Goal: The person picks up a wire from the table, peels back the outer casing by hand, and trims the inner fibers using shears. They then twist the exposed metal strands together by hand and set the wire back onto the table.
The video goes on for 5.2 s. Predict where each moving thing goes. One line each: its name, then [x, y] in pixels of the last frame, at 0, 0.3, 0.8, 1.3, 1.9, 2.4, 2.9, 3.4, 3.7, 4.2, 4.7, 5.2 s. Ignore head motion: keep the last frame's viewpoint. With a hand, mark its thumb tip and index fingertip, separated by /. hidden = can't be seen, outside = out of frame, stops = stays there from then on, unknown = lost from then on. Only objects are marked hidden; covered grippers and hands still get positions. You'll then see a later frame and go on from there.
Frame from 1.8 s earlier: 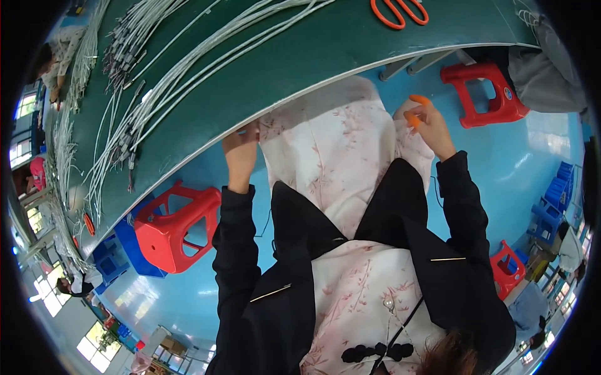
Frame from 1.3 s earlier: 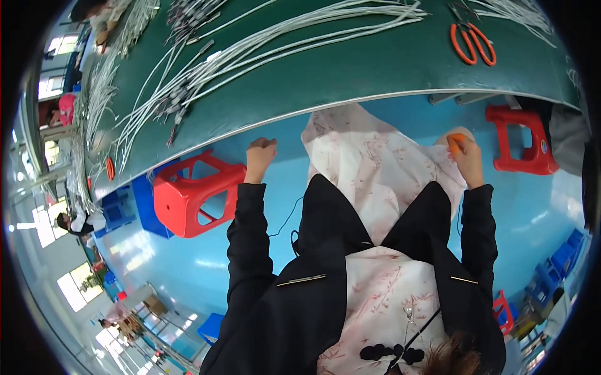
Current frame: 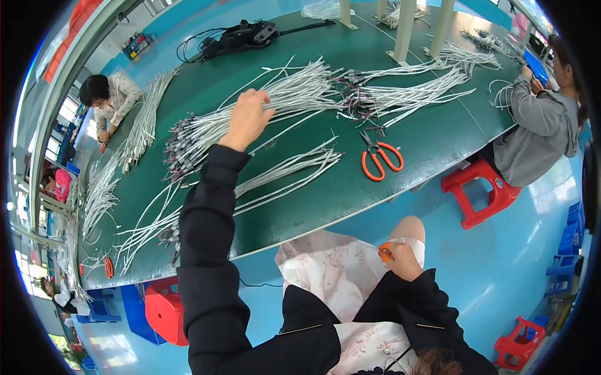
orange-handled shears: [377, 153] [377, 153] [377, 153] [377, 153] [377, 153] [377, 153] [377, 153] [377, 153] [377, 153] [374, 149] [442, 156] [433, 188]
white braided wire: hidden hidden hidden [276, 276] [338, 272] [330, 269] [351, 292] [366, 292] [295, 287] [336, 248] [341, 245] [351, 251]
left hand: [268, 107]/[267, 103] [267, 104]/[264, 100] [158, 76]/[163, 68] [265, 295]/[261, 292] [329, 278]/[329, 274] [321, 274]/[325, 277] [343, 291]/[344, 290] [358, 293]/[361, 291] [343, 294]/[345, 293] [332, 256]/[342, 256] [337, 252]/[347, 253] [346, 259]/[356, 259]
right hand: [382, 254]/[383, 250] [383, 257]/[382, 252] [369, 251]/[368, 246] [359, 269]/[356, 230] [366, 271]/[363, 260] [412, 244]/[411, 228] [373, 298]/[370, 287] [383, 292]/[385, 286] [399, 281]/[402, 273] [388, 160]/[391, 148] [435, 173]/[440, 161] [458, 183]/[450, 194]

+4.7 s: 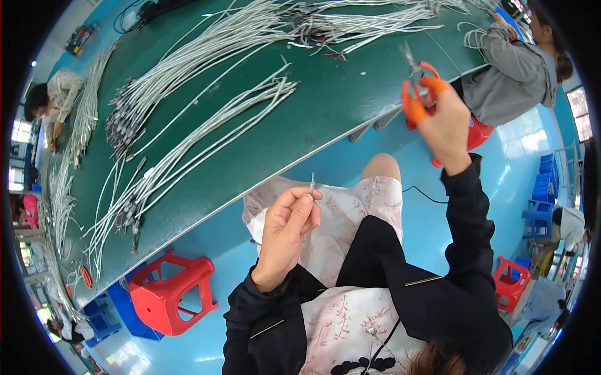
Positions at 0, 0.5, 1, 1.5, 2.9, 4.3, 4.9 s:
orange-handled shears: [417, 81] [412, 114] [461, 130] [395, 132] [357, 220] [350, 220] [348, 219]
white braided wire: [312, 187] [325, 193] [324, 198] [323, 193] [338, 209] [333, 203] [332, 202]
left hand: [309, 197]/[321, 197] [321, 204]/[333, 203] [318, 210]/[330, 209] [319, 204]/[330, 202] [335, 211]/[337, 202] [332, 208]/[334, 202] [332, 210]/[331, 201]
right hand: [410, 99]/[415, 87] [438, 109]/[431, 121] [447, 129]/[442, 137] [405, 140]/[406, 134] [353, 246]/[367, 208] [347, 242]/[362, 208] [347, 244]/[358, 205]

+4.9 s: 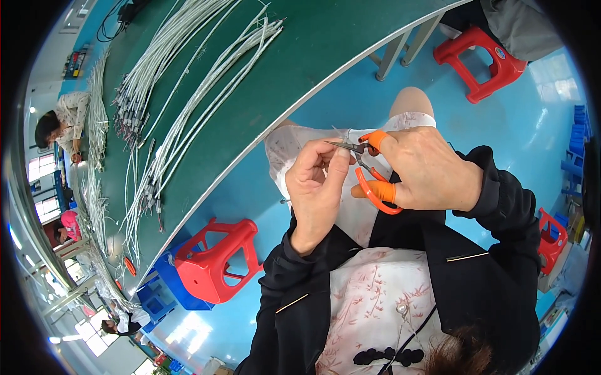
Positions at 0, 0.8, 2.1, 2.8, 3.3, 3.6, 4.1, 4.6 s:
orange-handled shears: [366, 162] [370, 160] [373, 157] [378, 161] stops
left hand: [346, 154]/[344, 143] [345, 154]/[345, 149] [345, 156]/[345, 149] [348, 156]/[347, 149] [347, 160]/[351, 153] [343, 160]/[352, 159] [348, 154]/[349, 146] [345, 159]/[349, 151]
right hand: [370, 192]/[379, 145] [371, 181]/[392, 153] [376, 178]/[372, 144] [380, 177]/[379, 144] [382, 177]/[378, 144] [382, 178]/[375, 144] [383, 174]/[378, 141] [382, 172]/[379, 142]

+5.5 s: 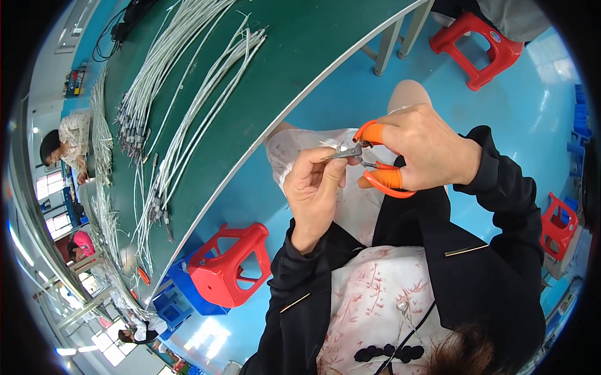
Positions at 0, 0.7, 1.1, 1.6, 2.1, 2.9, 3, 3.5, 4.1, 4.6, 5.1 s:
orange-handled shears: [369, 157] [373, 160] [372, 159] [372, 164] [373, 158] [336, 2] [330, 5] stops
white braided wire: [338, 149] [341, 155] [341, 155] [338, 163] [339, 154] [323, 142] [320, 147] [287, 203] [324, 169] [319, 144] [311, 187]
left hand: [341, 161]/[340, 151] [340, 166]/[345, 161] [339, 162]/[346, 160] [334, 171]/[349, 164] [337, 163]/[343, 159] [321, 155]/[319, 146] [316, 158]/[310, 149] [350, 216]/[356, 204] [323, 182]/[330, 177] [317, 156]/[325, 146] [291, 156]/[294, 144]
right hand: [374, 176]/[369, 142] [378, 178]/[370, 144] [378, 178]/[371, 144] [381, 178]/[370, 150] [380, 174]/[366, 144] [346, 8]/outside [337, 48]/[337, 36] [383, 212]/[391, 200] [404, 94]/[403, 96] [356, 133]/[346, 124] [323, 166]/[316, 159]

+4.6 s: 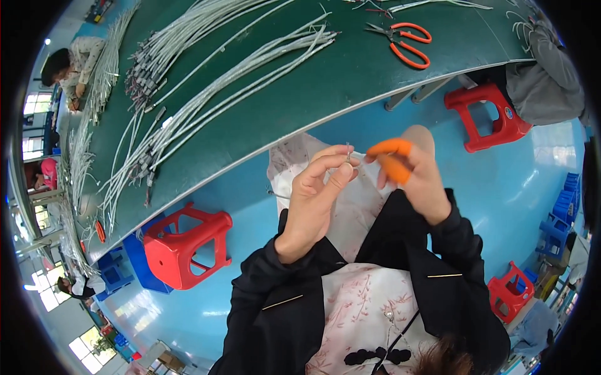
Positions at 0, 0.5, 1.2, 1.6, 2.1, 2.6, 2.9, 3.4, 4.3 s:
white braided wire: [348, 158] [327, 196] [325, 168] [322, 204] [322, 206] [331, 175] [334, 167] [331, 203] [325, 203]
left hand: [344, 169]/[353, 162] [321, 161]/[326, 150] [311, 163]/[312, 162] [311, 172]/[318, 164] [322, 181]/[323, 171] [322, 174]/[322, 166] [322, 167]/[325, 164] [326, 169]/[327, 166] [325, 172]/[325, 166]
right hand: [382, 160]/[374, 149] [344, 180]/[338, 172] [341, 175]/[345, 169] [341, 191]/[341, 190] [337, 194]/[339, 193] [341, 180]/[346, 174] [344, 174]/[350, 169] [351, 167]/[343, 171] [340, 183]/[338, 182]

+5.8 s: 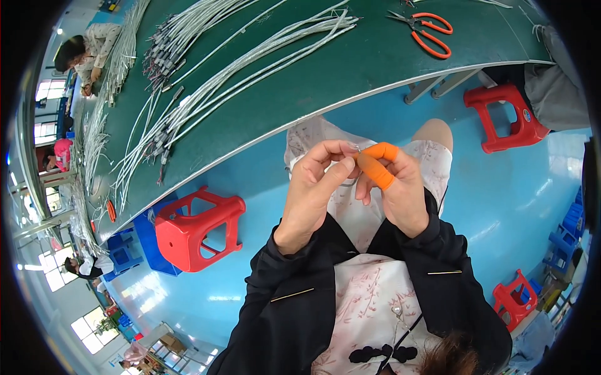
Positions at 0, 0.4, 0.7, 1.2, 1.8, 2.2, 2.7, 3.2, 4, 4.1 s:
orange-handled shears: [423, 29] [423, 29] [423, 29] [423, 29] [423, 29] [423, 32] [439, 49] [452, 45] [396, 155] [395, 156]
white braided wire: [348, 183] [346, 193] [344, 148] [365, 152] [358, 147] [344, 139] [359, 129] [346, 131] [349, 138] [348, 137]
left hand: [351, 161]/[353, 147] [349, 158]/[357, 152] [340, 148]/[347, 143] [359, 156]/[367, 154] [351, 153]/[359, 150] [338, 148]/[346, 143] [350, 139]/[359, 130] [338, 140]/[345, 127] [339, 147]/[344, 131] [340, 148]/[344, 131]
right hand: [367, 158]/[359, 158] [370, 154]/[355, 158] [390, 132]/[384, 118] [368, 141]/[364, 132] [439, 58]/[440, 46] [439, 47]/[441, 34] [453, 67]/[458, 57] [456, 74]/[461, 60] [400, 175]/[395, 138] [401, 174]/[395, 139]

